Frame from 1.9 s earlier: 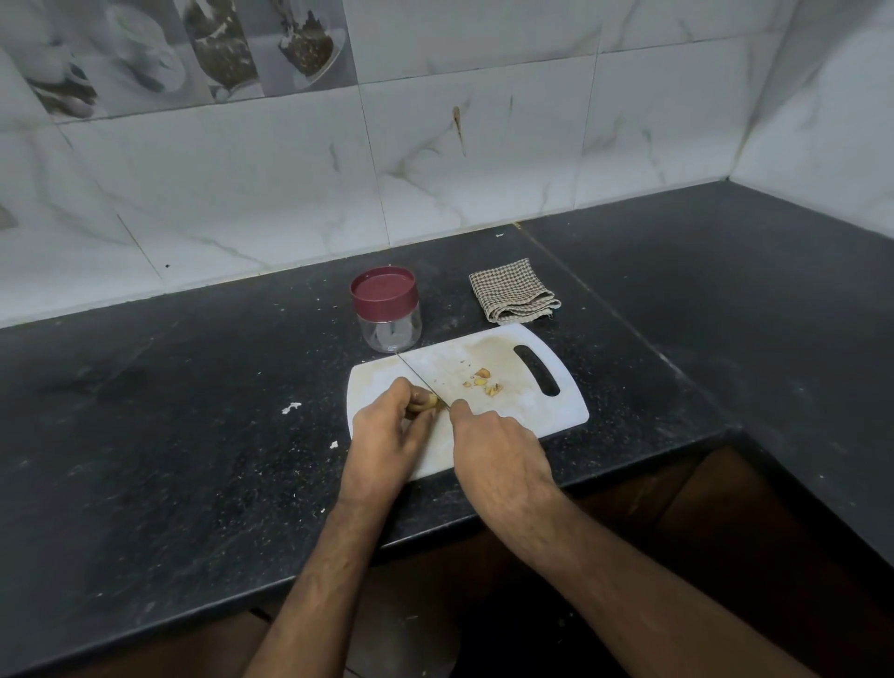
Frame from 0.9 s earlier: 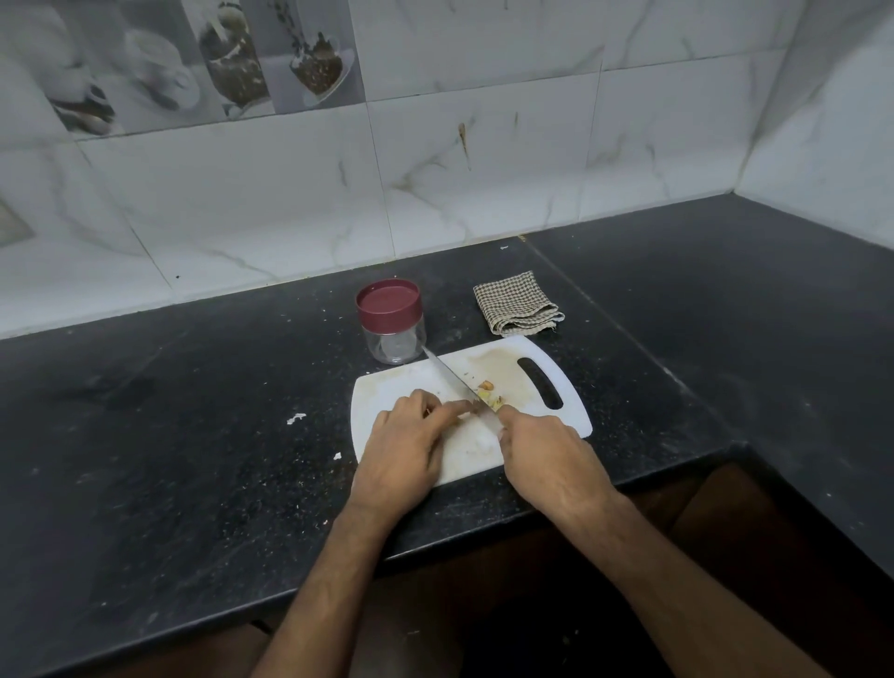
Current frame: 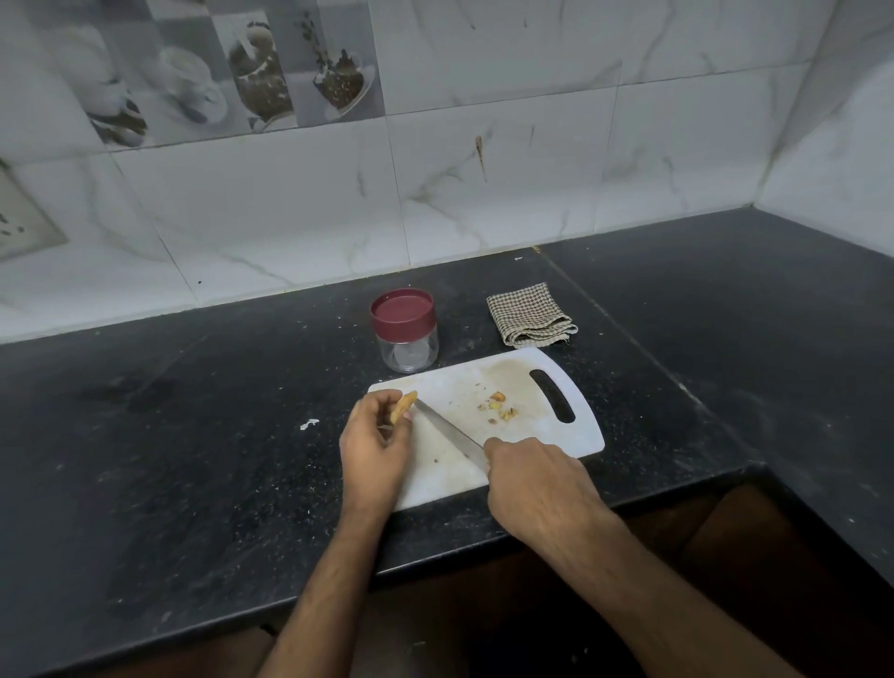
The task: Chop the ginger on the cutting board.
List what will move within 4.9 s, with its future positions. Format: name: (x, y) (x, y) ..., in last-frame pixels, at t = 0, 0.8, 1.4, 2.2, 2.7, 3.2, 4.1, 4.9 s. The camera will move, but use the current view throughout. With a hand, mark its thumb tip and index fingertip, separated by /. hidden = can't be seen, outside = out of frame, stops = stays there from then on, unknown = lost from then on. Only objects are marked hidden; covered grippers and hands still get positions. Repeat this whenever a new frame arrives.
steel kitchen knife: (467, 443) (529, 389) (522, 379) (546, 405) (531, 417) (505, 432) (490, 432) (476, 433)
piece of ginger root: (402, 407) (420, 411) (416, 408) (416, 408) (416, 411) (420, 405) (447, 425) (437, 433)
left hand: (407, 410)/(405, 397) (415, 418)/(416, 393) (414, 416)/(415, 392) (414, 418)/(416, 395) (413, 417)/(413, 395) (422, 412)/(417, 393) (459, 432)/(439, 402) (448, 437)/(435, 415)
right hand: (503, 465)/(490, 454) (560, 416)/(556, 418) (574, 398)/(549, 380) (576, 412)/(577, 419) (561, 417)/(562, 421) (534, 436)/(541, 446) (512, 463)/(508, 455) (497, 457)/(495, 453)

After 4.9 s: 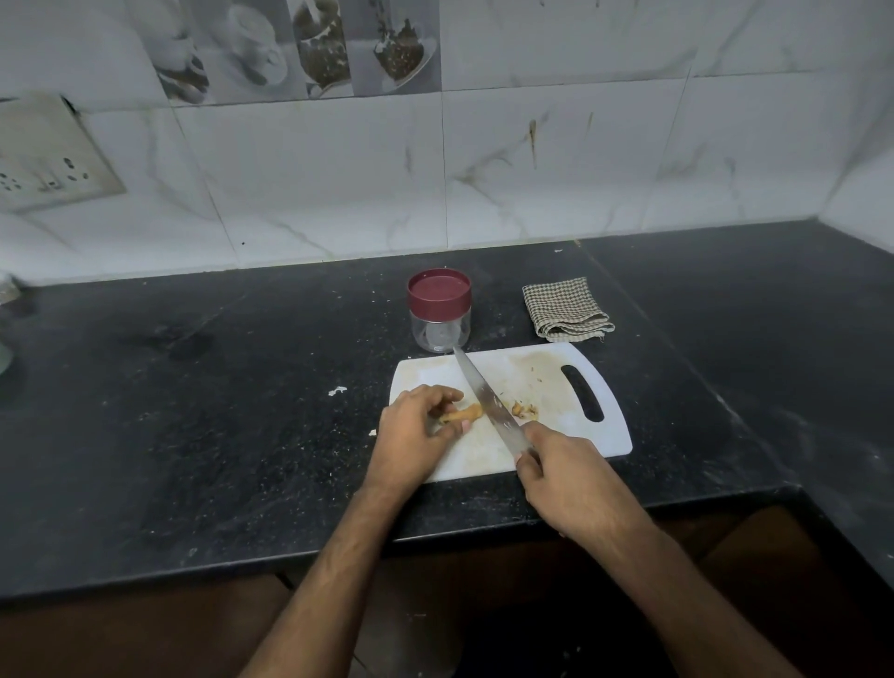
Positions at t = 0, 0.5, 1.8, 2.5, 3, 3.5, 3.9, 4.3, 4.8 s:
steel kitchen knife: (503, 418) (510, 426) (485, 428) (498, 415) (497, 430) (497, 430) (490, 435) stops
left hand: (473, 419)/(462, 396) (447, 410)/(458, 391) (456, 426)/(454, 395) (452, 420)/(461, 405) (464, 436)/(471, 430) (466, 428)/(470, 425) (464, 426)/(459, 434) stops
right hand: (522, 444)/(520, 440) (523, 451)/(520, 447) (502, 454)/(501, 447) (522, 451)/(516, 433) (517, 463)/(516, 459) (523, 468)/(518, 456) (527, 478)/(511, 459) (535, 489)/(513, 460) (535, 491)/(511, 462)

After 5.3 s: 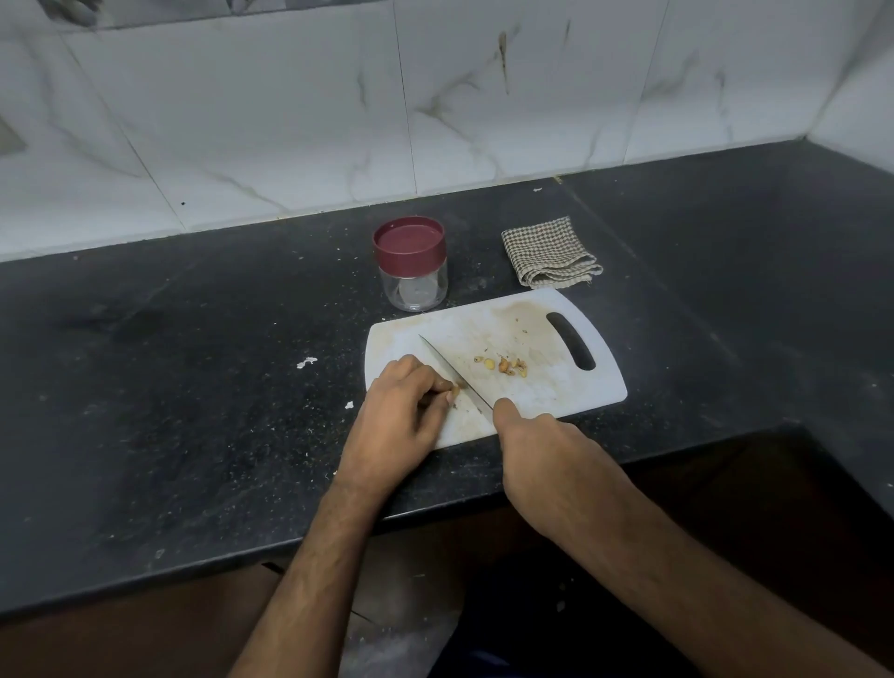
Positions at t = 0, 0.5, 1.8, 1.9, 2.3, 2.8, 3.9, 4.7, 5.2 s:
steel kitchen knife: (475, 396) (470, 397) (460, 395) (459, 392) (462, 398) (453, 390) (451, 396) (440, 389) (451, 396)
piece of ginger root: (451, 391) (450, 389) (445, 387) (445, 385) (441, 389) (440, 389) (434, 393) stops
left hand: (449, 392)/(445, 395) (451, 390)/(441, 394) (448, 393)/(439, 401) (447, 395)/(439, 403) (450, 397)/(437, 402) (449, 399)/(437, 402) (438, 395)/(434, 400) (434, 398)/(428, 406) (433, 396)/(424, 405)
right hand: (528, 449)/(498, 421) (522, 445)/(496, 421) (520, 450)/(488, 419) (517, 446)/(486, 416) (517, 444)/(488, 417) (511, 440)/(479, 409) (516, 442)/(482, 413) (506, 432)/(469, 397) (510, 440)/(475, 403)

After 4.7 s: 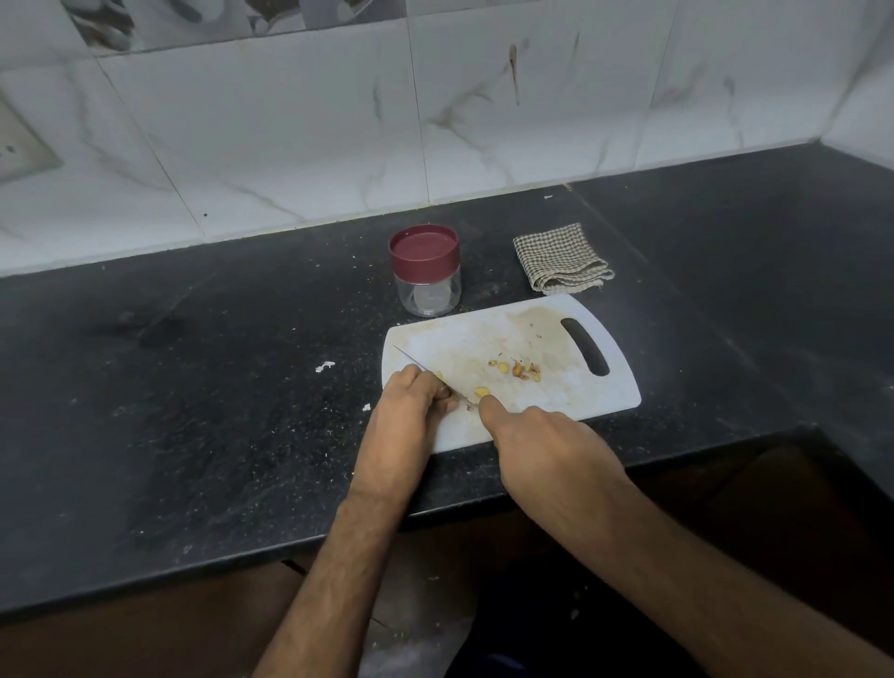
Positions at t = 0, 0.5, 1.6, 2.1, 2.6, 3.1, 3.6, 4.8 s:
steel kitchen knife: (455, 391) (466, 399) (458, 398) (449, 395) (448, 384) (446, 396) (433, 382) (443, 388)
left hand: (449, 401)/(443, 409) (448, 399)/(439, 408) (449, 399)/(436, 406) (437, 401)/(437, 410) (439, 400)/(435, 405) (438, 400)/(436, 406) (428, 399)/(432, 401) (429, 394)/(430, 398)
right hand: (520, 434)/(484, 400) (525, 441)/(490, 405) (516, 439)/(483, 405) (515, 445)/(477, 406) (505, 416)/(475, 394) (510, 438)/(473, 404) (482, 419)/(461, 396) (502, 419)/(470, 392)

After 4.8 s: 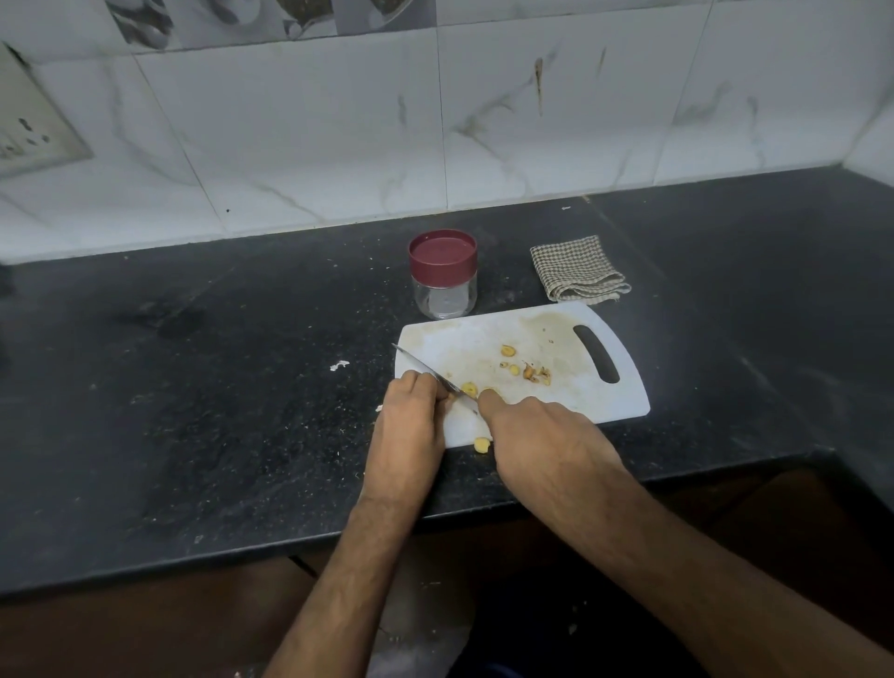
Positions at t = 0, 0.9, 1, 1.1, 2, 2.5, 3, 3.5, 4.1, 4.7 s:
steel kitchen knife: (458, 393) (475, 378) (470, 380) (457, 388) (434, 383) (451, 388) (451, 392) (443, 388) (446, 383) (457, 375)
right hand: (516, 426)/(484, 398) (516, 406)/(501, 391) (513, 411)/(499, 396) (504, 419)/(484, 399) (477, 427)/(460, 398) (490, 413)/(477, 399) (501, 433)/(477, 408) (479, 432)/(468, 406) (479, 409)/(472, 397) (490, 397)/(483, 390)

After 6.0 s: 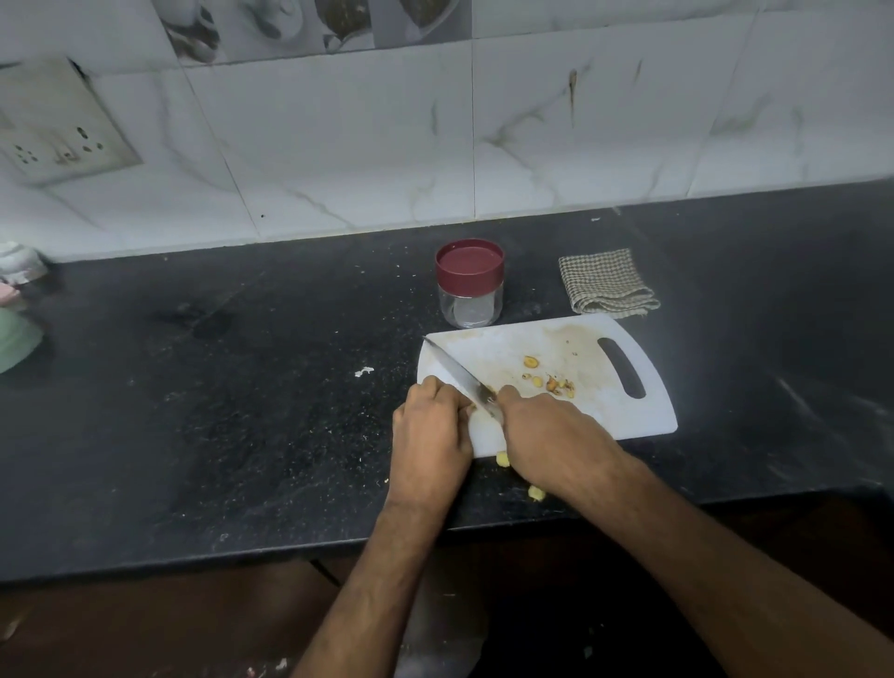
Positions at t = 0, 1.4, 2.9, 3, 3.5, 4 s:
steel kitchen knife: (481, 391) (487, 382) (582, 408) (591, 408) (579, 398) (608, 412)
left hand: (460, 407)/(461, 413) (460, 408)/(459, 410) (505, 397)/(528, 367) (505, 395)/(524, 353) (510, 401)/(509, 349) (529, 405)/(500, 366)
right hand: (522, 425)/(507, 405) (531, 409)/(507, 387) (653, 427)/(609, 399) (670, 428)/(620, 400) (665, 430)/(607, 390) (667, 446)/(639, 421)

